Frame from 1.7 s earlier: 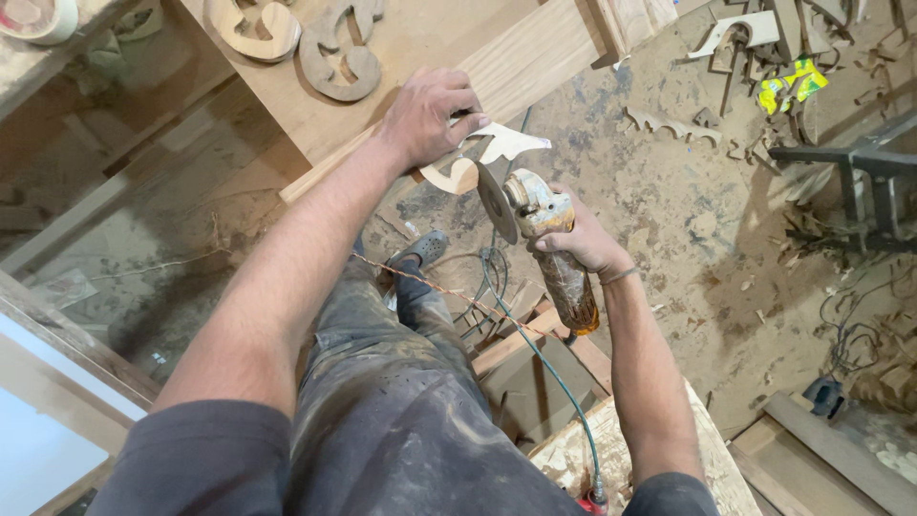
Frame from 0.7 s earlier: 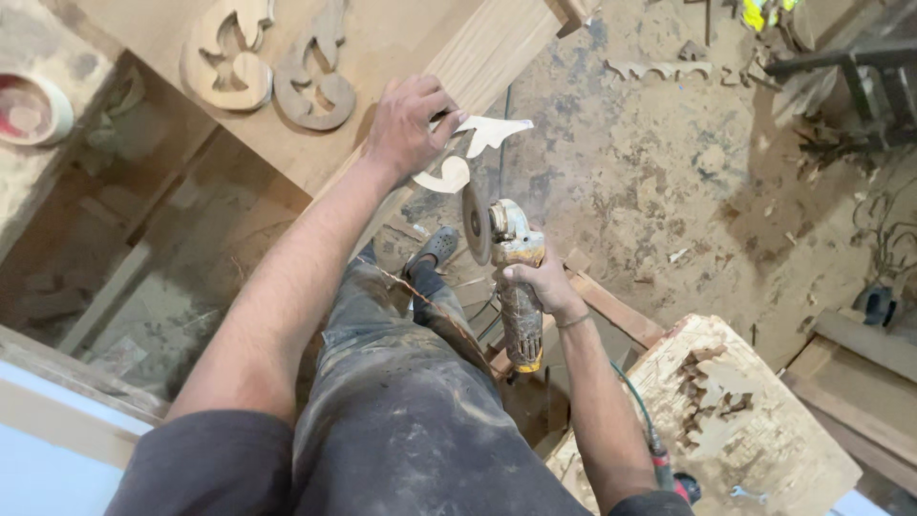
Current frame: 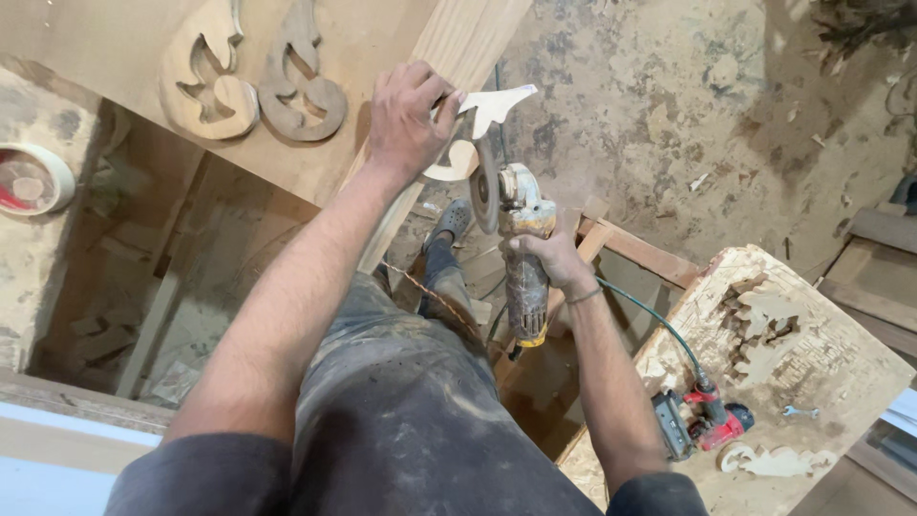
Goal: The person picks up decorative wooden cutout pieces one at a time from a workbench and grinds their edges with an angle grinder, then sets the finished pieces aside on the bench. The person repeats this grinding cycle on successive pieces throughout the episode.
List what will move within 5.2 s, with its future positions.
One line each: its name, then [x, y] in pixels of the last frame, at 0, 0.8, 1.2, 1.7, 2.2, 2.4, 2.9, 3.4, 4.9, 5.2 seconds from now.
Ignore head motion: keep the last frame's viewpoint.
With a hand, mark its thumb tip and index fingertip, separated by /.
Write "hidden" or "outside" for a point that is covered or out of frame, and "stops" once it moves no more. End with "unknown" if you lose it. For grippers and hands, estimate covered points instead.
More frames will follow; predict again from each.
angle grinder: [524, 251] [542, 235] [537, 242] [483, 288] [491, 271] [479, 280] [498, 259] [481, 279] [490, 266] [489, 260]
pale cream wooden scroll cutout: [467, 128] [463, 124] [464, 125] [463, 123] [458, 119] [457, 116] [447, 119] stops
left hand: [459, 95]/[447, 99] [455, 94]/[442, 100] [456, 94]/[443, 99] [456, 95]/[443, 98] [447, 93]/[436, 97] [443, 92]/[434, 95] [449, 100]/[440, 78] [452, 94]/[438, 81] [449, 93]/[434, 80] [443, 91]/[429, 79]
right hand: [514, 243]/[519, 204] [527, 231]/[532, 176] [524, 236]/[533, 184] [477, 276]/[486, 246] [484, 254]/[493, 223] [471, 264]/[480, 238] [491, 245]/[496, 216] [476, 263]/[488, 231] [481, 252]/[482, 224] [481, 243]/[483, 213]

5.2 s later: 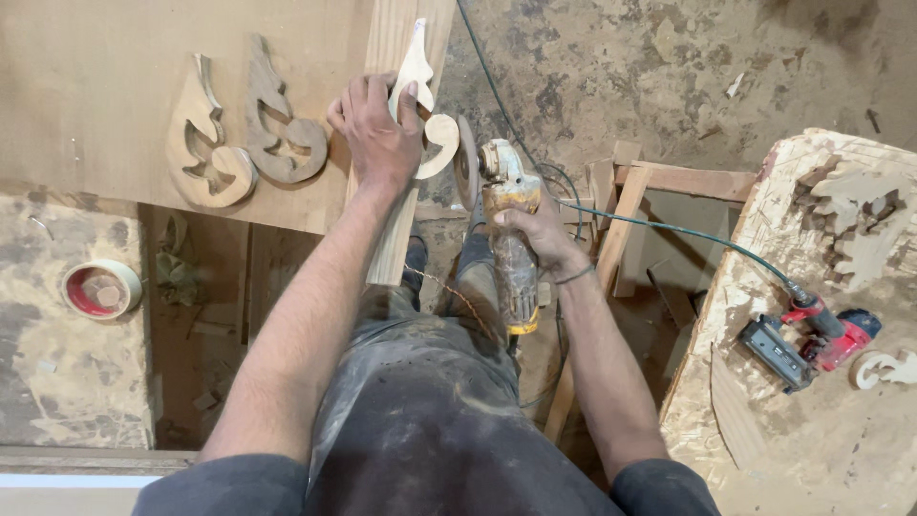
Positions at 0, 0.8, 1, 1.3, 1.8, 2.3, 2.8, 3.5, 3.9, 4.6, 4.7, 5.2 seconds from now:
angle grinder: [512, 234] [524, 218] [531, 211] [519, 246] [533, 233] [534, 227] [524, 260] [530, 244] [532, 257] [539, 208] [536, 220] [530, 245]
pale cream wooden scroll cutout: [420, 107] [409, 126] [411, 127] [420, 126] [419, 128] stops
left hand: [410, 86]/[394, 82] [407, 87]/[399, 52] [406, 86]/[397, 49] [401, 87]/[382, 49] [427, 112]/[408, 100] [428, 113]/[415, 112] [425, 113]/[411, 116] [425, 111]/[412, 112] [417, 114]/[395, 114] [421, 108]/[413, 85] [420, 109]/[412, 87] [417, 114]/[422, 78]
right hand: [496, 219]/[492, 190] [510, 205]/[505, 172] [515, 200]/[513, 161] [506, 235]/[505, 200] [519, 223]/[512, 194] [522, 214]/[519, 180] [513, 249]/[511, 212] [518, 232]/[520, 194] [523, 240]/[520, 210] [525, 198]/[525, 151] [519, 209]/[523, 161] [517, 233]/[513, 206]

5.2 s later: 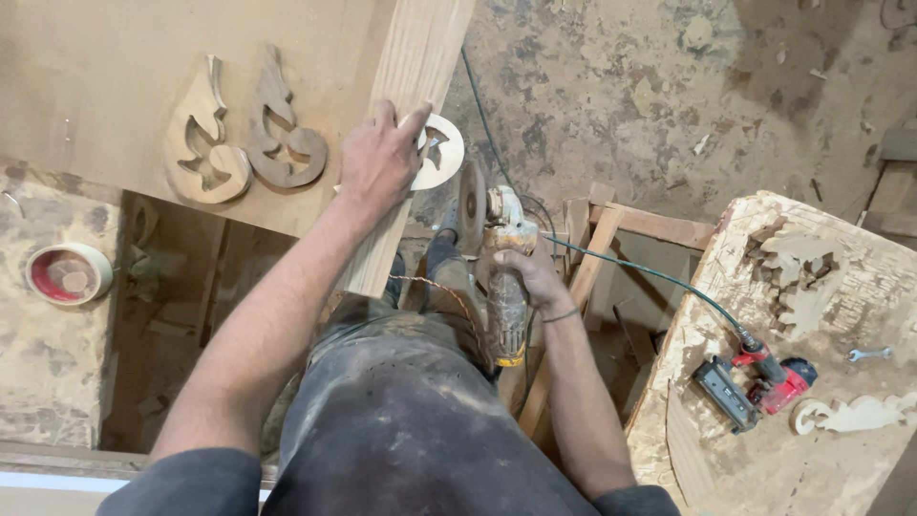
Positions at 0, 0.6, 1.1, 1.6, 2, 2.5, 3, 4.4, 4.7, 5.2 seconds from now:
angle grinder: [506, 269] [501, 250] [510, 246] [529, 222] [504, 266] [518, 217] [494, 275] [479, 298] [487, 266] [478, 283]
pale cream wooden scroll cutout: [414, 156] [412, 152] [424, 161] [428, 158] [425, 158] [423, 157] [426, 154] [428, 139] stops
left hand: [414, 138]/[422, 107] [420, 134]/[407, 103] [423, 134]/[412, 111] [426, 131]/[420, 102] [421, 132]/[415, 105] [418, 130]/[411, 103] [412, 127]/[401, 95] [416, 107]/[403, 79] [421, 104]/[400, 76] [416, 99]/[394, 73]
right hand: [495, 257]/[493, 232] [490, 237]/[488, 215] [500, 234]/[497, 205] [517, 209]/[517, 168] [494, 253]/[494, 222] [503, 204]/[504, 163] [485, 260]/[484, 235] [470, 287]/[472, 261] [477, 251]/[476, 228] [470, 271]/[469, 244]

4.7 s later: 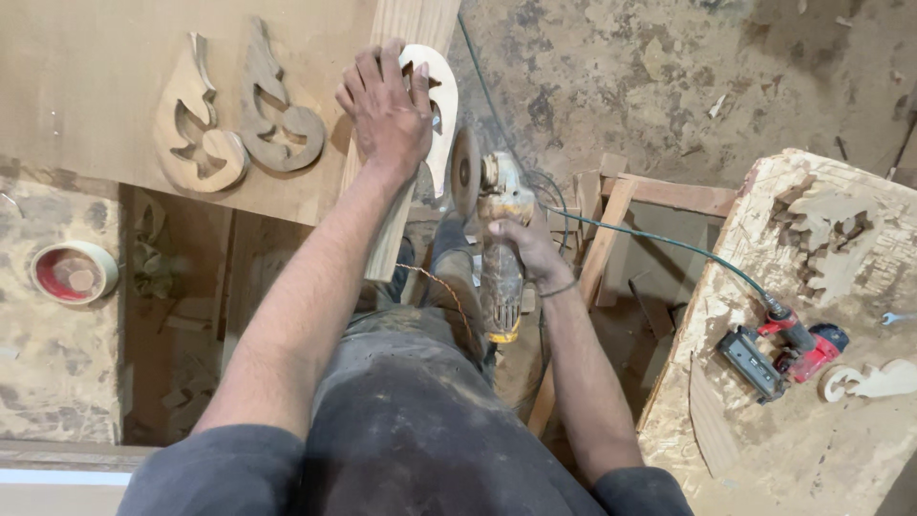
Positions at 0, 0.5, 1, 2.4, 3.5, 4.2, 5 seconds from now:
angle grinder: [502, 242] [493, 260] [506, 282] [525, 261] [503, 256] [507, 247] [498, 220]
pale cream wooden scroll cutout: [430, 107] [430, 107] [426, 106] [417, 104] [403, 109] [400, 105] [422, 136]
left hand: [422, 70]/[398, 40] [416, 65]/[390, 37] [416, 66]/[389, 37] [425, 92]/[394, 45] [403, 93]/[381, 65] [402, 89]/[376, 64] [419, 112]/[420, 102]
right hand: [490, 227]/[488, 203] [484, 248]/[481, 220] [494, 274]/[499, 227] [517, 249]/[520, 221] [493, 239]/[497, 208] [496, 230]/[499, 202] [493, 198]/[494, 177]

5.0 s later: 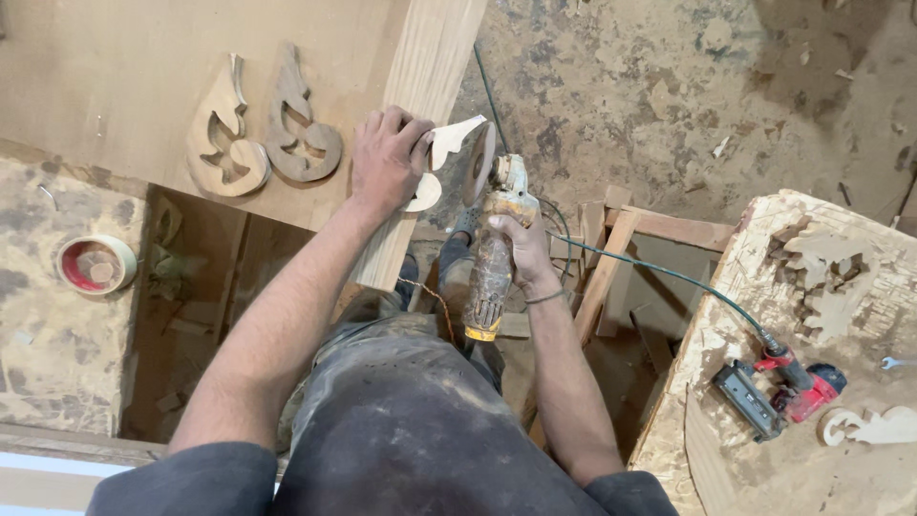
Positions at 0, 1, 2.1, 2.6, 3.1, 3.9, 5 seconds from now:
angle grinder: [497, 242] [487, 242] [495, 253] [505, 269] [495, 262] [551, 249] [670, 143]
pale cream wooden scroll cutout: [430, 161] [429, 161] [429, 161] [429, 159] [429, 159] [415, 158] [283, 106]
left hand: [429, 139]/[430, 130] [429, 135]/[431, 128] [429, 135]/[430, 128] [429, 135]/[426, 128] [430, 135]/[430, 129] [415, 149]/[408, 126] [279, 92]/[265, 76]
right hand: [493, 221]/[496, 203] [483, 219]/[489, 200] [486, 233]/[496, 204] [492, 251]/[502, 218] [481, 245]/[489, 213] [551, 235]/[548, 216] [689, 106]/[673, 94]

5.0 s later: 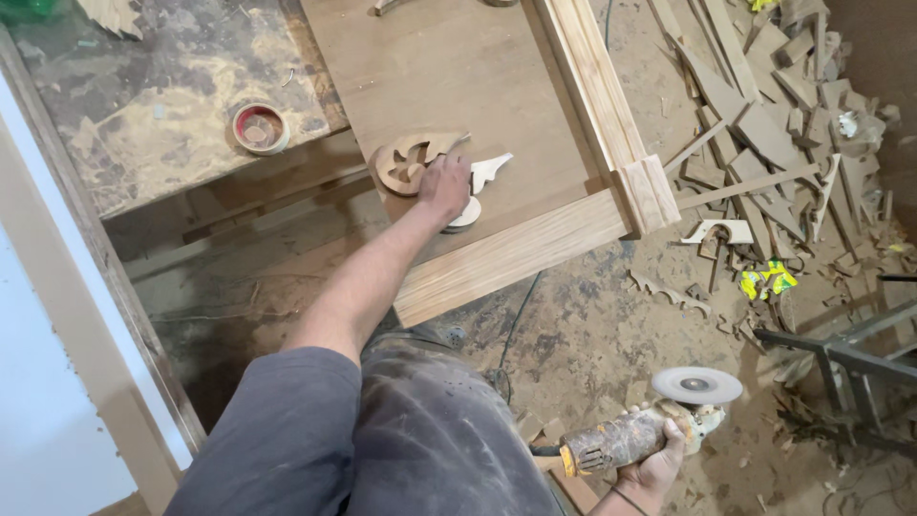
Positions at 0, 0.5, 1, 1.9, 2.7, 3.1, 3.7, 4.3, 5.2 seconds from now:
angle grinder: [645, 433] [576, 438] [526, 479] [530, 481] [560, 490] [529, 443] [550, 395] [558, 390] [514, 406]
pale cream wooden scroll cutout: [467, 188] [436, 131] [417, 158] stops
grey-brown wooden scroll cutout: [458, 204] [434, 149] [417, 168] stops
brown wooden scroll cutout: hidden outside outside [481, 258] [513, 281] [525, 294] stops
left hand: [465, 176]/[468, 163] [447, 131]/[443, 113] [432, 46]/[422, 20] [467, 253]/[488, 255] [523, 262]/[529, 250] [522, 280]/[521, 271] [521, 275]/[516, 272] stops
right hand: [673, 421]/[668, 405] [606, 438]/[605, 422] [569, 447]/[555, 429] [562, 490]/[555, 467] [582, 484]/[579, 466] [530, 431]/[542, 400] [540, 387]/[549, 343] [545, 384]/[552, 340] [511, 392]/[527, 369]

